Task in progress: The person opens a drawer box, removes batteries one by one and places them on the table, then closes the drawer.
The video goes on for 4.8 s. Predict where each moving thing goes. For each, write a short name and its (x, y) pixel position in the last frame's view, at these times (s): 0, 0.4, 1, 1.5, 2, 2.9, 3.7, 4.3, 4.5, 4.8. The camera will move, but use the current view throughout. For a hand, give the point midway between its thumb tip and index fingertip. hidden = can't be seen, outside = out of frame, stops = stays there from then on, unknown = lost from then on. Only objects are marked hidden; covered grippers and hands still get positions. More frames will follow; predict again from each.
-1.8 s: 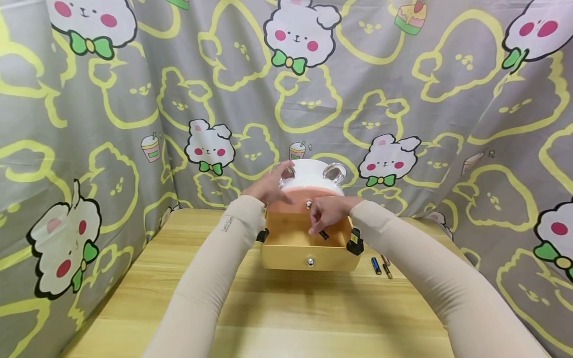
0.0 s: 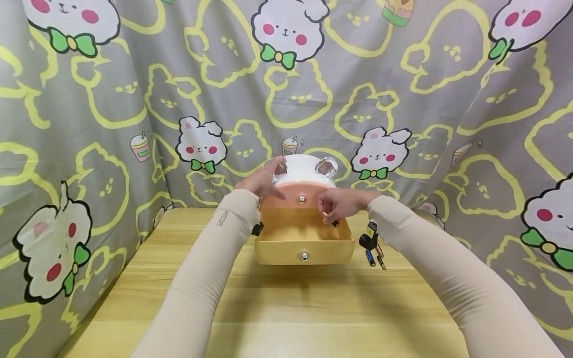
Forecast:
black and gold battery: (335, 223) (339, 220) (343, 221) (347, 220) (352, 219) (361, 224) (369, 229) (380, 238) (383, 241) (388, 248)
right hand: (325, 219) (330, 217) (336, 217) (339, 216) (344, 214) (354, 216) (366, 224) (379, 232) (381, 237) (386, 244)

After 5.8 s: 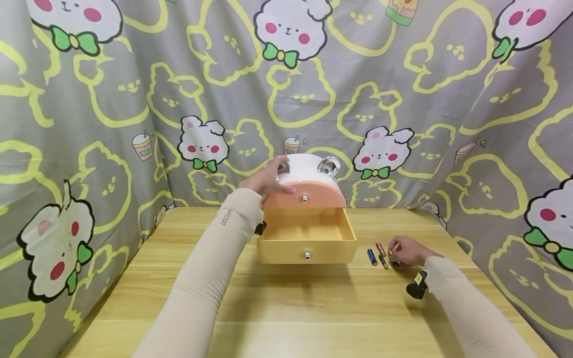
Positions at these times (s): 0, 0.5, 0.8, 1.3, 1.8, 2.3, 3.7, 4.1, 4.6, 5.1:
yellow drawer: (307, 244) (307, 244) (307, 244) (307, 244) (307, 244) (307, 244) (307, 241) (306, 234) (306, 224) (305, 220)
right hand: (394, 258) (393, 260) (393, 260) (395, 261) (388, 251) (364, 247) (306, 255) (303, 245) (302, 232) (302, 224)

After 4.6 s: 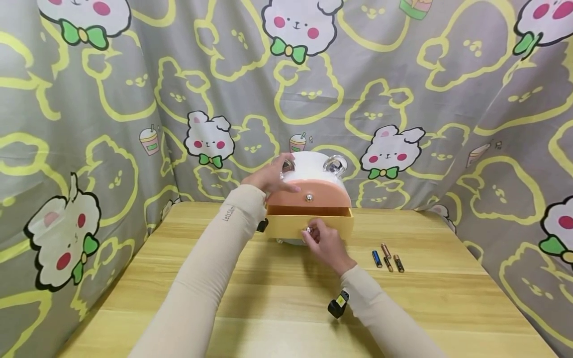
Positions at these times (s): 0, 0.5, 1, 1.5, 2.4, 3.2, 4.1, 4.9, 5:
grey-green drawer: (294, 242) (294, 242) (294, 242) (294, 242) (305, 238) (306, 237) (307, 245) (308, 252) (308, 254)
right hand: (306, 232) (306, 224) (305, 222) (307, 237) (303, 242) (303, 239) (304, 253) (308, 269) (308, 272)

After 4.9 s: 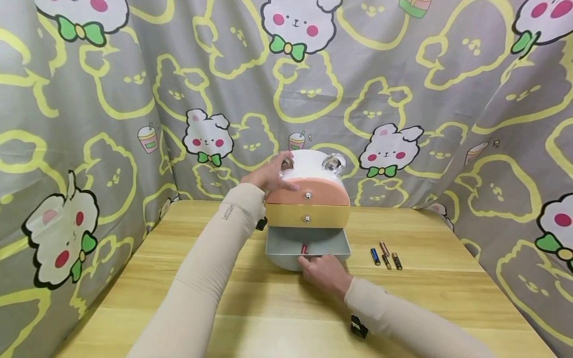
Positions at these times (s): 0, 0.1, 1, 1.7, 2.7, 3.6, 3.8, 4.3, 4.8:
red battery: (304, 250) (304, 250) (304, 250) hidden hidden (309, 258) (310, 256) (316, 249) (318, 246)
right hand: (307, 267) (307, 270) (307, 277) (303, 256) (302, 264) (313, 260) (315, 257) (314, 253) (317, 250)

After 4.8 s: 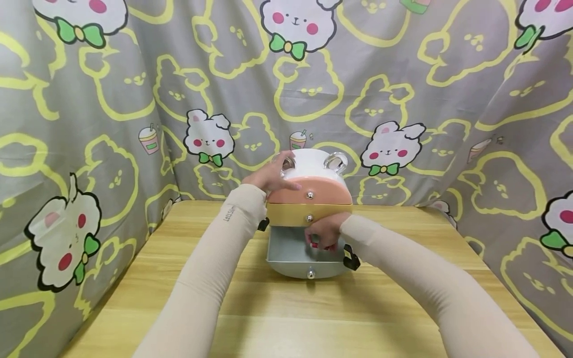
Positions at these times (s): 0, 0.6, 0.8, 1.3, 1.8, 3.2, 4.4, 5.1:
red battery: (321, 246) (330, 238) (333, 236) (341, 234) (355, 235) (370, 235) (372, 235) (373, 239)
right hand: (319, 250) (326, 243) (329, 241) (339, 237) (350, 237) (368, 238) (371, 238) (371, 233)

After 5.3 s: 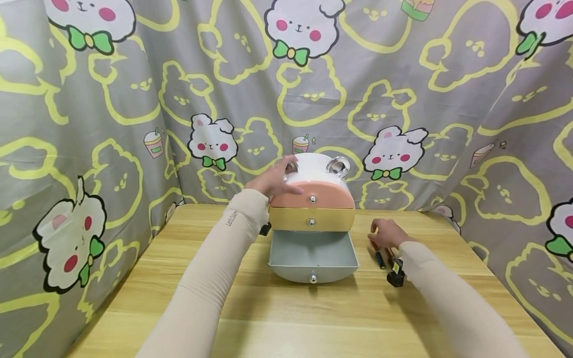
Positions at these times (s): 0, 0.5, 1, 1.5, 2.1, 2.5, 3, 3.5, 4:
right hand: (373, 237) (361, 239) (336, 252) (325, 268) (322, 274) (325, 273) (316, 276) (318, 268) (318, 268)

